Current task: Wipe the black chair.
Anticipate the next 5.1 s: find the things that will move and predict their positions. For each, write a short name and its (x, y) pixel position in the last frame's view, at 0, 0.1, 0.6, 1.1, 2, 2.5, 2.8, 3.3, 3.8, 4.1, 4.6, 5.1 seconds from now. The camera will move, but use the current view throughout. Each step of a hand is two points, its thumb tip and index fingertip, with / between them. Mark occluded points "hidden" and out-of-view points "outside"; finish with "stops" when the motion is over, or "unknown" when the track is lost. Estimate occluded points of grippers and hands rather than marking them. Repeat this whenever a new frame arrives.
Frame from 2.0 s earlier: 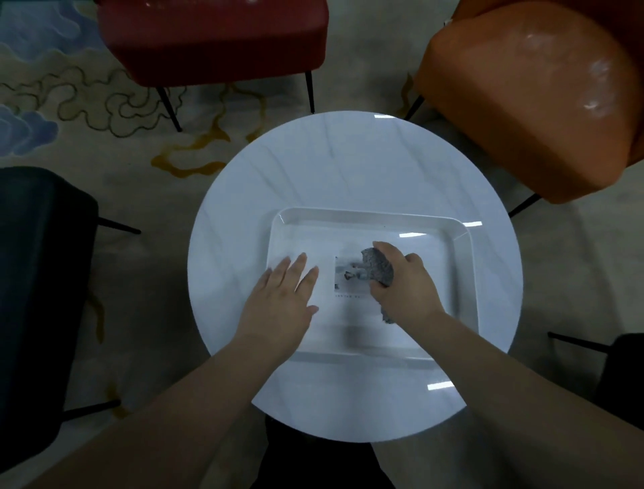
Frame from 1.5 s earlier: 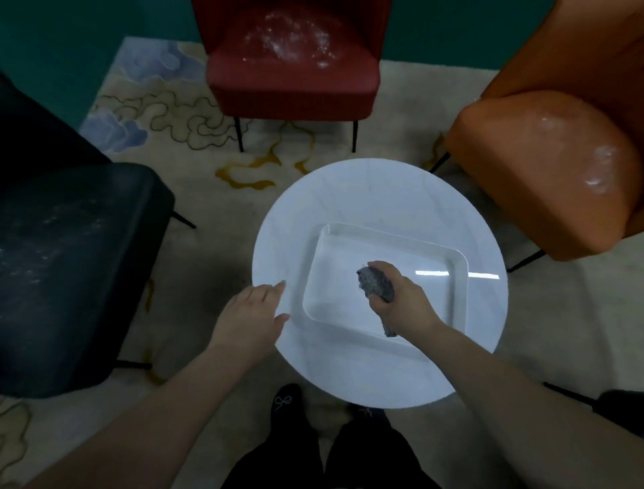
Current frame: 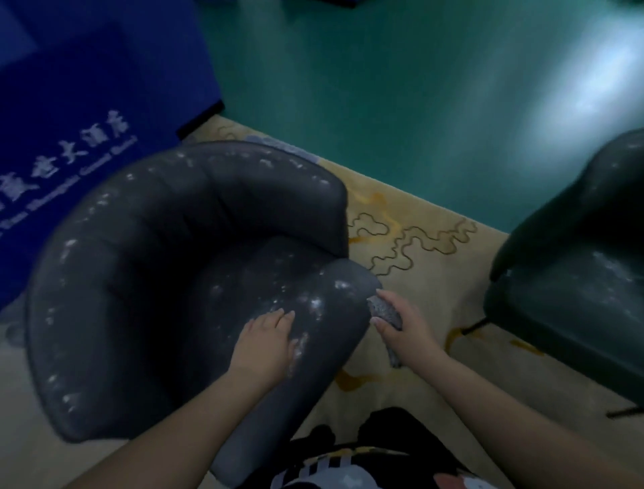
small gray rag: (386, 317) (361, 302) (290, 262) (252, 313) (207, 389) (220, 377) (231, 397) (218, 403) (217, 388) (246, 399) (241, 401) (253, 396)
left hand: (297, 333)/(291, 304) (276, 333)/(268, 305) (235, 337)/(211, 326) (231, 415)/(205, 418) (238, 432)/(212, 442) (242, 435)/(216, 443) (246, 436)/(217, 444) (248, 436)/(214, 452) (249, 435)/(216, 452) (253, 425)/(219, 440) (258, 423)/(223, 439) (262, 422)/(227, 439)
right hand: (373, 318)/(376, 291) (348, 305)/(349, 279) (281, 271)/(267, 251) (248, 317)/(226, 306) (212, 397)/(191, 387) (224, 378)/(211, 379) (235, 397)/(218, 404) (221, 400)/(205, 407) (221, 388)/(206, 391) (251, 396)/(232, 406) (244, 408)/(224, 410) (259, 400)/(242, 401)

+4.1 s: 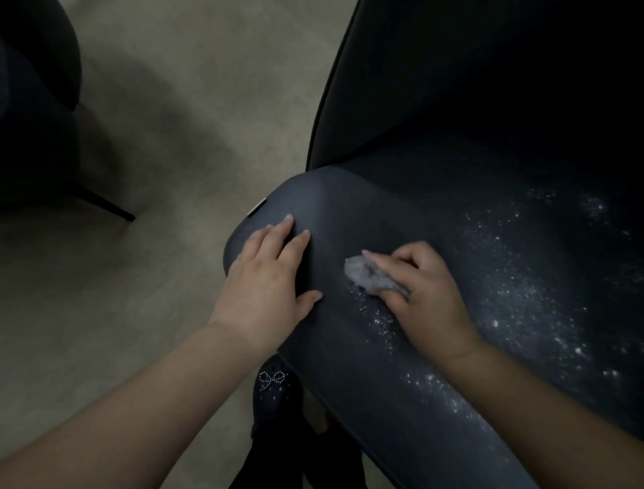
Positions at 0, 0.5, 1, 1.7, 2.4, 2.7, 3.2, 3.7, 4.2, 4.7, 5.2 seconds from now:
small gray rag: (370, 275) (371, 267) (375, 291) (372, 276) (401, 305) (420, 347) (438, 346) (431, 326) (447, 252) (481, 222) (519, 217)
left hand: (322, 291)/(306, 223) (323, 300)/(307, 231) (324, 309)/(306, 237) (332, 314)/(310, 237) (339, 329)/(327, 251) (346, 338)/(342, 262) (340, 328)/(340, 264) (388, 308)/(383, 241) (415, 296)/(408, 226) (435, 264)/(429, 193) (452, 252)/(447, 181)
right hand: (374, 285)/(364, 246) (359, 274)/(360, 231) (366, 304)/(369, 269) (364, 287)/(367, 252) (400, 313)/(404, 279) (431, 358)/(423, 320) (437, 357)/(445, 317) (428, 339)/(436, 299) (450, 263)/(455, 228) (477, 225)/(492, 196) (516, 222)/(533, 194)

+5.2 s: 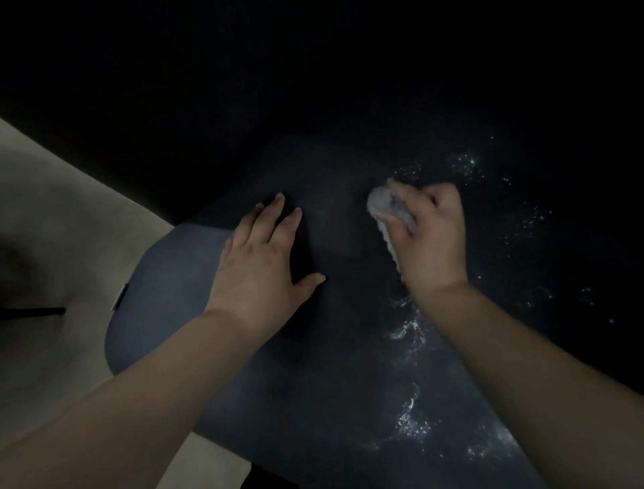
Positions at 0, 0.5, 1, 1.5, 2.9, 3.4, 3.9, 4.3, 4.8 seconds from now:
small gray rag: (387, 209) (401, 222) (398, 203) (410, 173) (476, 149) (527, 200) (580, 229) (581, 264) (603, 308)
left hand: (325, 274)/(297, 202) (355, 262)/(329, 191) (374, 233)/(361, 161) (392, 226)/(394, 155) (434, 214)/(438, 145) (451, 222)/(463, 155) (454, 230)/(468, 168) (480, 256)/(502, 198) (483, 264)/(506, 207)
right hand: (387, 215)/(392, 181) (401, 230)/(401, 198) (397, 206)/(397, 177) (399, 174)/(411, 171) (466, 151)/(483, 166) (530, 200)/(544, 180) (581, 230)/(598, 214) (583, 265)/(594, 245) (610, 315)/(622, 293)

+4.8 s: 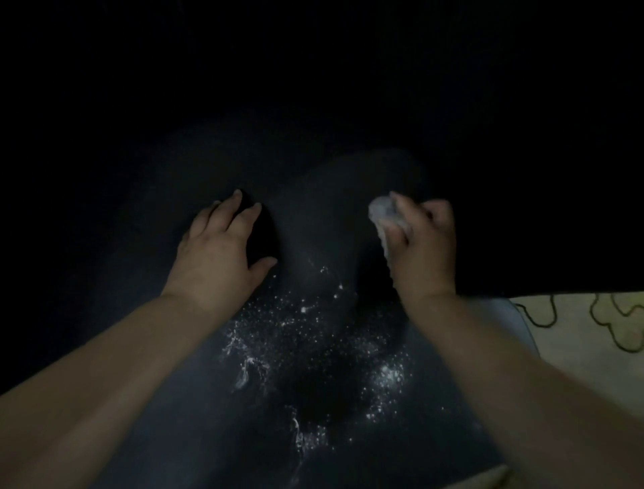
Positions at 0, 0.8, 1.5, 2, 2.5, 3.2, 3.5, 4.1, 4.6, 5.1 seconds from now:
small gray rag: (385, 217) (391, 215) (321, 274) (266, 321) (250, 336) (232, 309) (251, 348) (230, 377) (215, 445) (297, 410)
left hand: (273, 259)/(254, 200) (257, 265)/(250, 217) (191, 317)/(181, 267) (173, 361)/(165, 307) (160, 381)/(154, 325) (162, 431)/(130, 357) (162, 444)/(133, 369) (182, 446)/(159, 370) (181, 440)/(162, 367) (220, 418)/(202, 348)

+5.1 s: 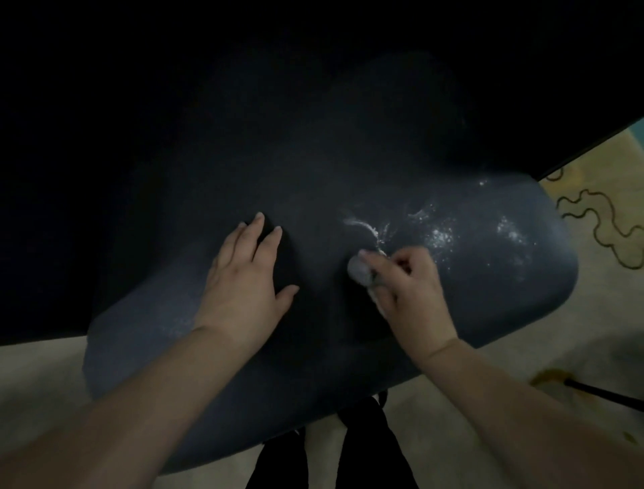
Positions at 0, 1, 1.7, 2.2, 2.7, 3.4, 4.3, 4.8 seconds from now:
small gray rag: (362, 272) (402, 194) (396, 224) (428, 215) (418, 250) (436, 251) (398, 290) (393, 277)
left hand: (296, 283)/(275, 221) (306, 272)/(281, 213) (309, 270)/(282, 213) (317, 264)/(288, 207) (317, 265)/(288, 209) (308, 267)/(289, 213) (266, 311)/(259, 256) (243, 317)/(240, 265)
right hand: (379, 283)/(364, 253) (407, 197)/(403, 169) (406, 233)/(396, 201) (426, 226)/(430, 186) (410, 259)/(421, 222) (438, 265)/(446, 222) (410, 299)/(416, 262) (372, 283)/(375, 282)

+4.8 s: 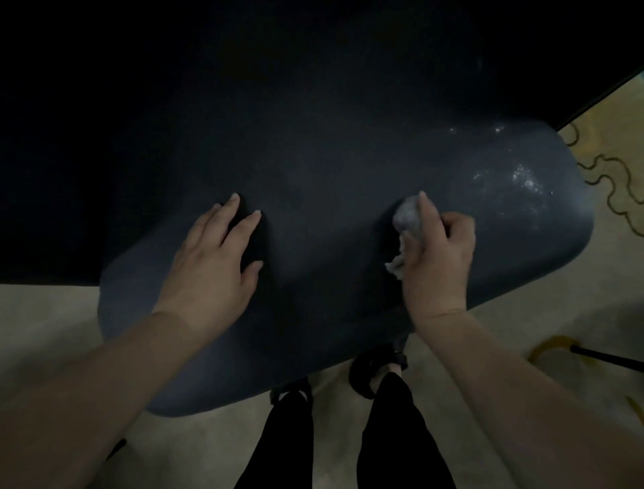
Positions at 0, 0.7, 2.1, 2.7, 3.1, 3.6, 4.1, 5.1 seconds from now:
small gray rag: (406, 224) (306, 266) (268, 231) (271, 181) (212, 219) (352, 182) (466, 94) (495, 77)
left hand: (254, 265)/(250, 213) (232, 263)/(223, 215) (202, 279)/(181, 233) (180, 264)/(160, 230) (179, 247)/(155, 209) (314, 207)/(292, 155) (383, 170)/(365, 113) (413, 157)/(394, 99)
right hand: (385, 230)/(387, 230) (303, 277)/(310, 232) (286, 252)/(253, 213) (282, 199)/(254, 172) (218, 235)/(188, 211) (356, 201)/(341, 165) (470, 106)/(480, 61) (495, 78)/(509, 56)

